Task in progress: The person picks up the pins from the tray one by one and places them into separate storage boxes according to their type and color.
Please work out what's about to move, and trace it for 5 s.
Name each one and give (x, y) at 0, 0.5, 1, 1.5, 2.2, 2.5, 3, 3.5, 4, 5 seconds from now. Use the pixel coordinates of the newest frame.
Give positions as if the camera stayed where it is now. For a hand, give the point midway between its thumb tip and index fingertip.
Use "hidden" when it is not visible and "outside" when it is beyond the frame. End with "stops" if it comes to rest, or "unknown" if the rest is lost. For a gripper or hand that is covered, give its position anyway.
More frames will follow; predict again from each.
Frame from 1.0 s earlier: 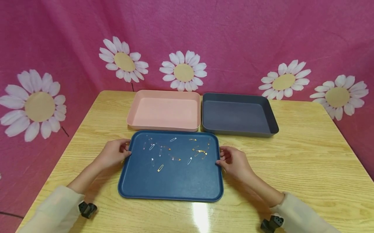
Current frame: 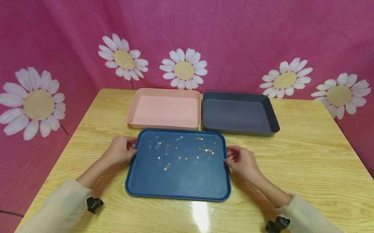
flat blue tray: (179, 164) (187, 163) (193, 164) (198, 165) (203, 165) stops
gold safety pin: (209, 151) (209, 151) (209, 151) (209, 151) (209, 151) (209, 151) (209, 151) (209, 151) (230, 151) (228, 151)
left hand: (141, 144) (149, 143) (154, 143) (158, 143) (163, 142) (156, 128) (137, 106) stops
right hand: (227, 153) (234, 153) (239, 153) (244, 154) (249, 155) (249, 152) (237, 152) (234, 157) (234, 157) (235, 153)

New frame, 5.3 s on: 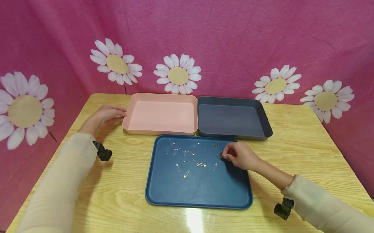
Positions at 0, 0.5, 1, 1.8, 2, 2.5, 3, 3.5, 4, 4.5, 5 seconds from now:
gold safety pin: (221, 156) (218, 151) (208, 138) (191, 117) (188, 112) (181, 106) (179, 107) stops
right hand: (226, 155) (221, 148) (212, 136) (193, 115) (190, 110) (184, 105) (181, 104) (187, 102) (201, 115) (207, 141) (205, 161)

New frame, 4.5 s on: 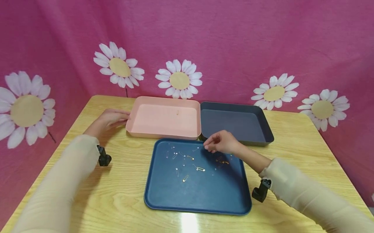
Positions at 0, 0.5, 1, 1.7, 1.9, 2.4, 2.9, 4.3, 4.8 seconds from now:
gold safety pin: (200, 169) (200, 169) (200, 169) (203, 170) (203, 169) (200, 164) (197, 158) (186, 120) (185, 115)
right hand: (207, 145) (204, 165) (203, 167) (205, 168) (206, 167) (204, 163) (201, 157) (189, 120) (187, 114)

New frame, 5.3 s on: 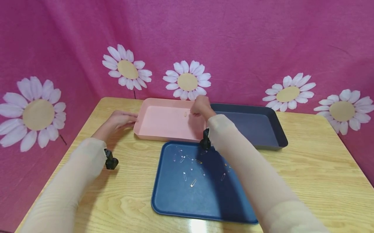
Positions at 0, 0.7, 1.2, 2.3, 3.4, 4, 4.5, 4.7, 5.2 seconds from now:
gold safety pin: (193, 183) (193, 183) (193, 183) (194, 183) (192, 176) (193, 165) (192, 154) (191, 149) (189, 131)
right hand: (198, 112) (196, 113) (201, 133) (197, 179) (199, 172) (200, 162) (197, 153) (196, 147) (194, 132)

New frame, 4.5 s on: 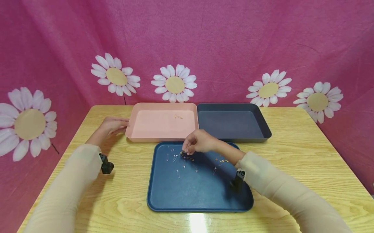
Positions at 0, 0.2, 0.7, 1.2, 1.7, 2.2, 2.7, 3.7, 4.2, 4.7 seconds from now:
gold safety pin: (183, 152) (182, 147) (179, 131) (177, 117) (173, 111) (171, 115) stops
right hand: (187, 150) (186, 145) (184, 131) (181, 118) (176, 112) (174, 115) (179, 114) (190, 141) (194, 157) (194, 157)

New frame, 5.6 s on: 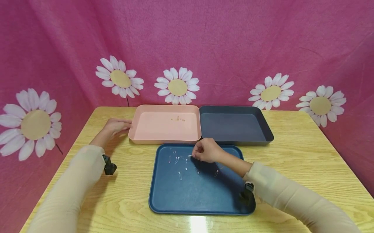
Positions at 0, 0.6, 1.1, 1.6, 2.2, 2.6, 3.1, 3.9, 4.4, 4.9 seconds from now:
gold safety pin: (191, 156) (189, 147) (189, 137) (185, 125) (180, 120) (177, 119) stops
right hand: (196, 155) (195, 146) (192, 136) (188, 124) (184, 118) (180, 118) (177, 120) (183, 120) (197, 132) (214, 148)

